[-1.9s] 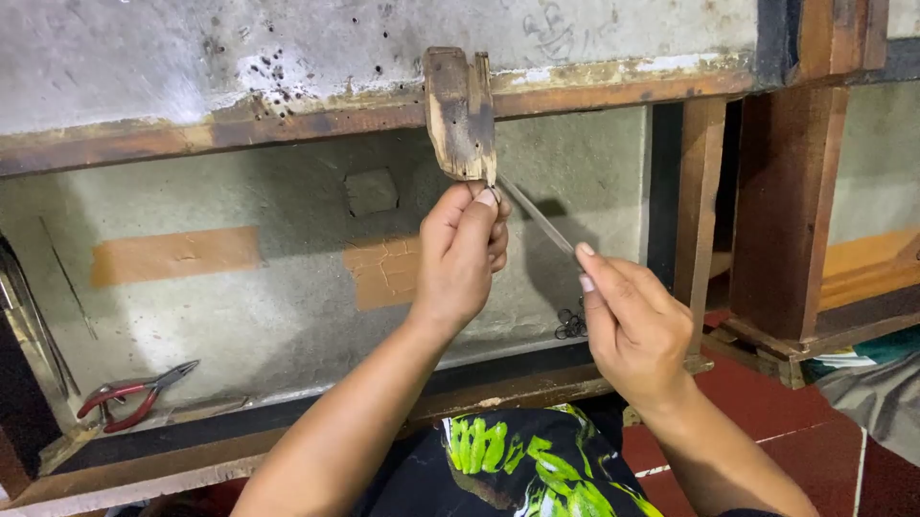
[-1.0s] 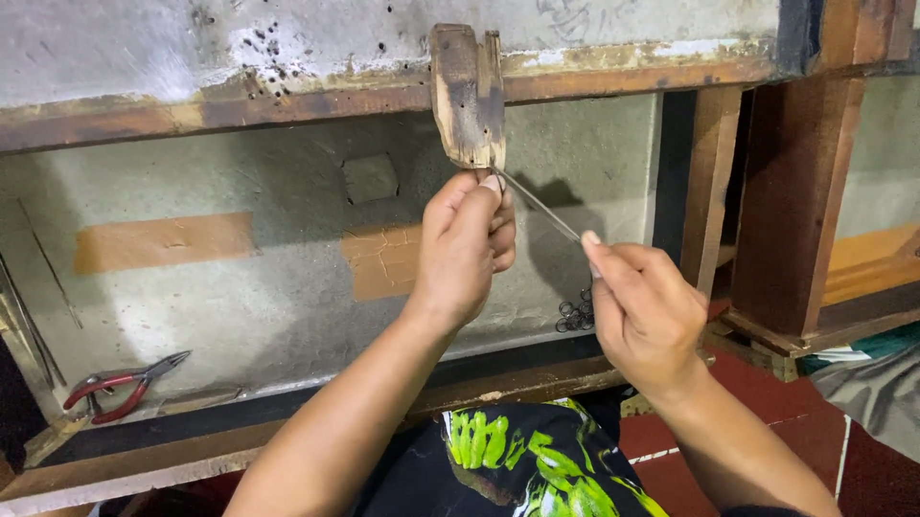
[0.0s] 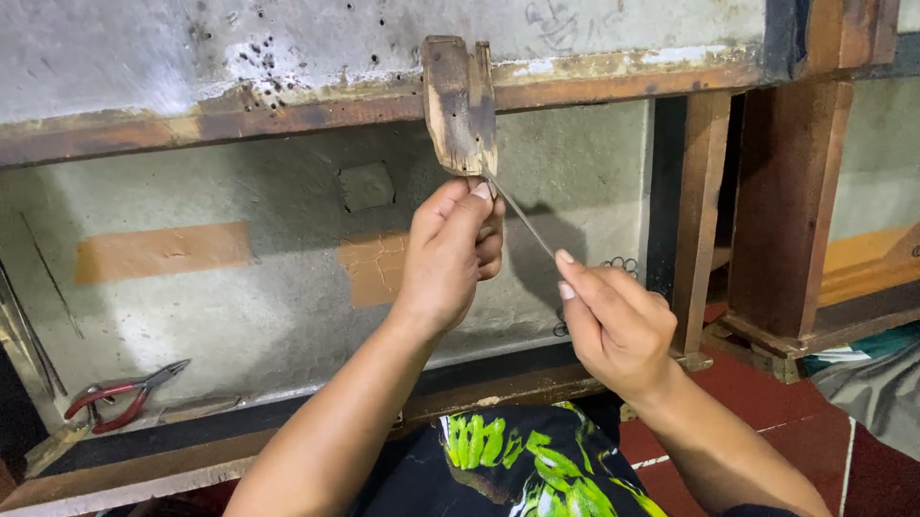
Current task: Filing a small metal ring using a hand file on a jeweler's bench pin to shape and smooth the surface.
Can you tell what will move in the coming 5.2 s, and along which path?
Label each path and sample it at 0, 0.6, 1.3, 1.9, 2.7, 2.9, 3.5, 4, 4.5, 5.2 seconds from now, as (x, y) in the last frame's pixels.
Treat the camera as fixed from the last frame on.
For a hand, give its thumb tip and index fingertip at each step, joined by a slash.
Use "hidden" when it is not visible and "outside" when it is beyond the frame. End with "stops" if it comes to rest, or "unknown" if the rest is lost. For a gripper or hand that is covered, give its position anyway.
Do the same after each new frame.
metal hand file: (526, 223) (509, 203) (476, 157) (463, 139) (524, 199) (507, 200) (527, 214) (514, 213) (504, 194) (479, 152)
right hand: (567, 282)/(556, 264) (554, 269)/(541, 246) (530, 227)/(515, 201) (520, 213)/(505, 188) (561, 262)/(551, 232) (549, 268)/(541, 242) (558, 272)/(550, 247) (557, 267)/(543, 247) (551, 258)/(537, 234) (534, 228)/(518, 197)

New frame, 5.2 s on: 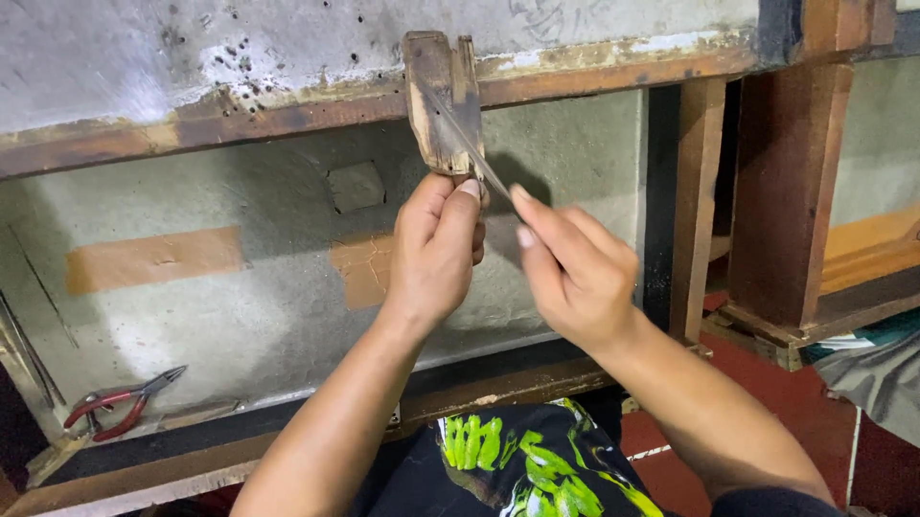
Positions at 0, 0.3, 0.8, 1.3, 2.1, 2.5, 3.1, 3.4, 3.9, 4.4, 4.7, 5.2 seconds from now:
metal hand file: (470, 148) (469, 158) (491, 173) (441, 122) (492, 183) (482, 163) (491, 184) (479, 157) (526, 206) (520, 223) (521, 223) (485, 151)
right hand: (528, 225)/(511, 194) (525, 224)/(506, 200) (540, 237)/(525, 210) (506, 201)/(488, 171) (542, 249)/(525, 224) (535, 233)/(516, 206) (542, 247)/(526, 223) (518, 210)/(503, 180) (562, 264)/(544, 226) (562, 274)/(541, 240) (560, 278)/(546, 245) (532, 213)/(513, 175)

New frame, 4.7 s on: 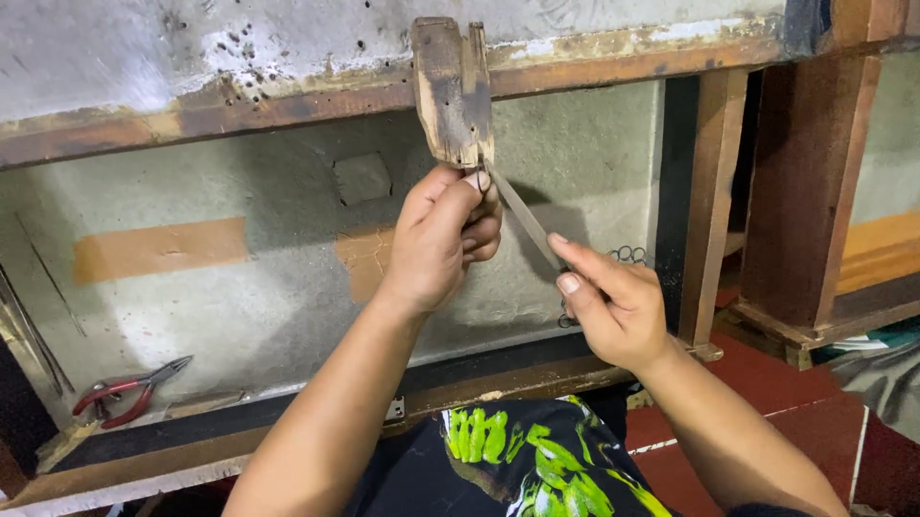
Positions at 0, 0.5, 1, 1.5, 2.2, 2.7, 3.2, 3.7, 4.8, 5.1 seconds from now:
metal hand file: (528, 220) (491, 146) (478, 138) (471, 137) (511, 168) (508, 186) (493, 171) (600, 230) (626, 181) (637, 176)
small metal ring: (483, 180) (480, 182) (482, 182) (481, 183) (481, 182) (487, 182) (486, 182) (484, 187) (554, 284) (562, 286)
left hand: (483, 184)/(483, 206) (483, 185)/(479, 211) (483, 185)/(476, 210) (484, 185)/(476, 210) (483, 188)/(481, 206) (484, 188)/(493, 204) (483, 188)/(495, 203) (482, 188)/(493, 205) (532, 282)/(536, 288) (535, 285)/(548, 295)
right hand: (567, 277)/(553, 243) (539, 210)/(520, 171) (535, 207)/(513, 174) (531, 201)/(508, 171) (566, 237)/(549, 205) (554, 254)/(536, 225) (542, 242)/(524, 213) (623, 299)/(615, 266) (561, 273)/(554, 261) (565, 274)/(558, 262)

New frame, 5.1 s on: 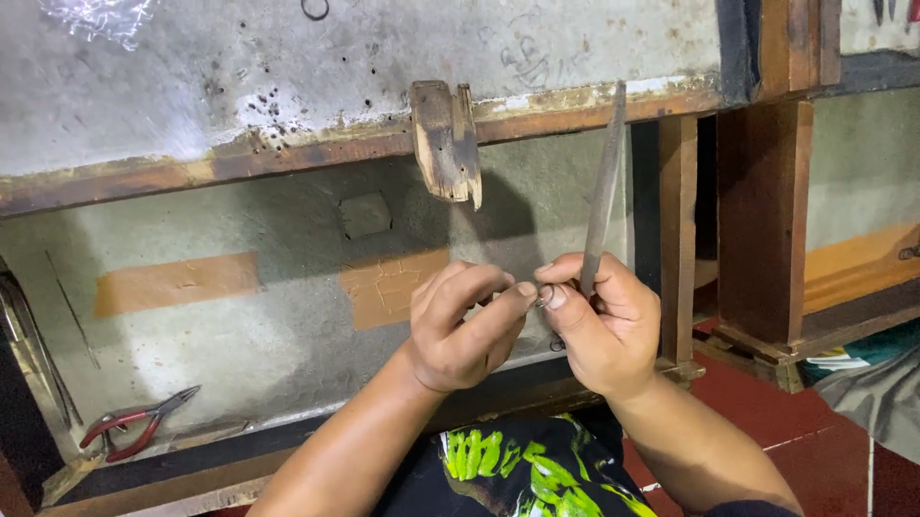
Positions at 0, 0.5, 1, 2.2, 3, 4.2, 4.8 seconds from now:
metal hand file: (602, 198) (576, 198) (543, 186) (499, 229) (509, 239) (506, 223) (463, 192)
small metal ring: (543, 294) (521, 274) (492, 233) (474, 210) (473, 212) (470, 205) (467, 207)
left hand: (520, 293)/(531, 300) (511, 271)/(518, 257) (487, 233)/(501, 237) (475, 214)/(480, 229) (475, 219)/(483, 229) (466, 215)/(475, 231) (466, 215)/(469, 233)
right hand: (547, 285)/(540, 275) (535, 278)/(532, 266) (546, 258)/(535, 233) (538, 295)/(519, 261) (549, 297)/(529, 262) (558, 267)/(532, 235) (530, 239)/(506, 212)

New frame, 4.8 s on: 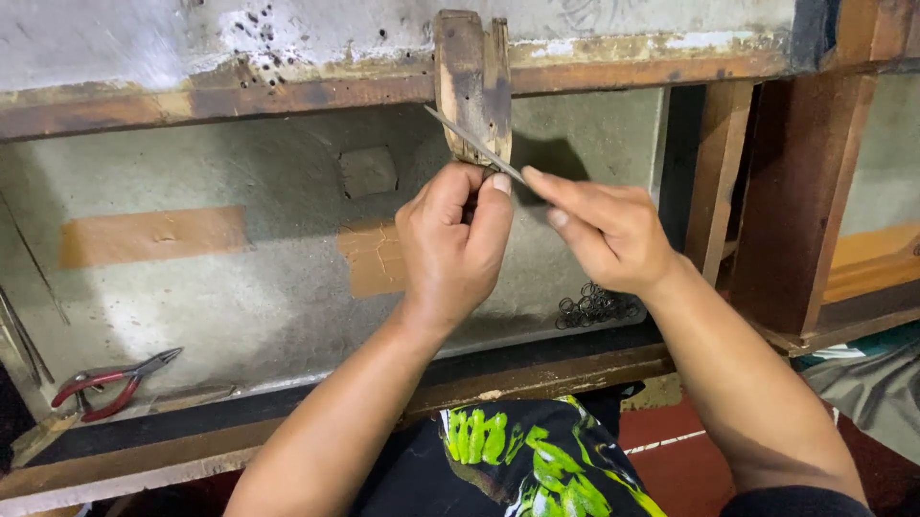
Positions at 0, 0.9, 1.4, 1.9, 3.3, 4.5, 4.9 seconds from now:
metal hand file: (486, 152) (518, 180) (545, 200) (565, 177) (593, 146) (513, 150) (471, 142)
small metal ring: (493, 171) (492, 171) (492, 173) (538, 223) (549, 225) (505, 180) (506, 182)
left hand: (492, 180)/(493, 202) (488, 179)/(492, 202) (491, 180)/(506, 191) (535, 230)/(550, 244) (527, 225)/(539, 221) (490, 181)/(495, 190) (493, 176)/(490, 196)
right hand: (557, 211)/(534, 179) (573, 231)/(549, 194) (583, 262)/(571, 226) (567, 247)/(557, 212) (570, 230)/(563, 219) (557, 188)/(549, 167) (534, 175)/(520, 153)

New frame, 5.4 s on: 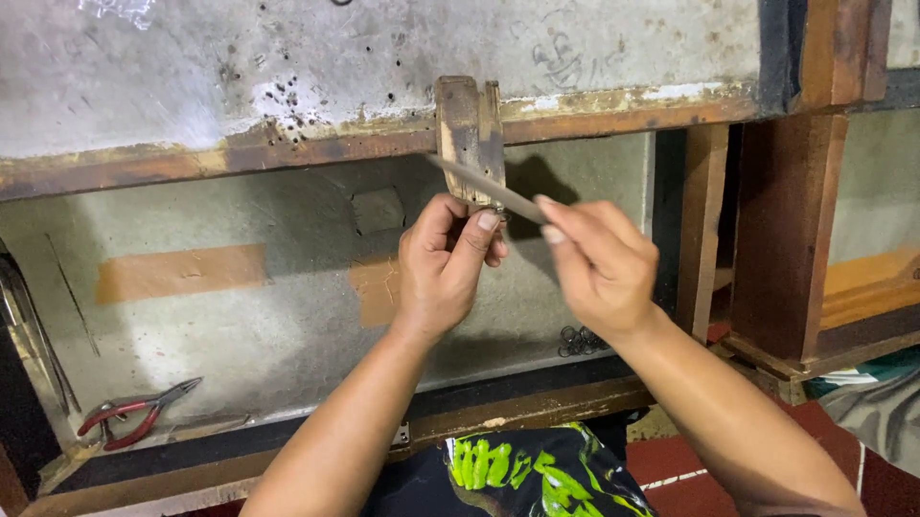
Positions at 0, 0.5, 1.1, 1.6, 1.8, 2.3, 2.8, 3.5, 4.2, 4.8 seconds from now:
metal hand file: (497, 192) (539, 212) (534, 214) (478, 196) (532, 215) (477, 198) (474, 194) (536, 209) (535, 223) (623, 240)
small metal ring: (499, 214) (502, 216) (503, 216) (501, 221) (502, 214) (500, 220) (500, 219) (504, 217) (498, 215) (566, 311)
left hand: (487, 212)/(491, 229) (484, 213)/(484, 232) (486, 212)/(487, 229) (486, 211)/(491, 224) (485, 211)/(488, 229) (483, 211)/(493, 225) (486, 211)/(493, 227) (486, 214)/(489, 231) (493, 221)/(498, 232) (553, 311)/(564, 304)
right hand: (548, 229)/(537, 208) (581, 240)/(566, 221) (581, 242)/(570, 225) (540, 222)/(527, 203) (579, 242)/(567, 228) (537, 220)/(525, 205) (536, 217)/(523, 199) (582, 238)/(568, 223) (579, 261)/(557, 239) (568, 332)/(585, 302)

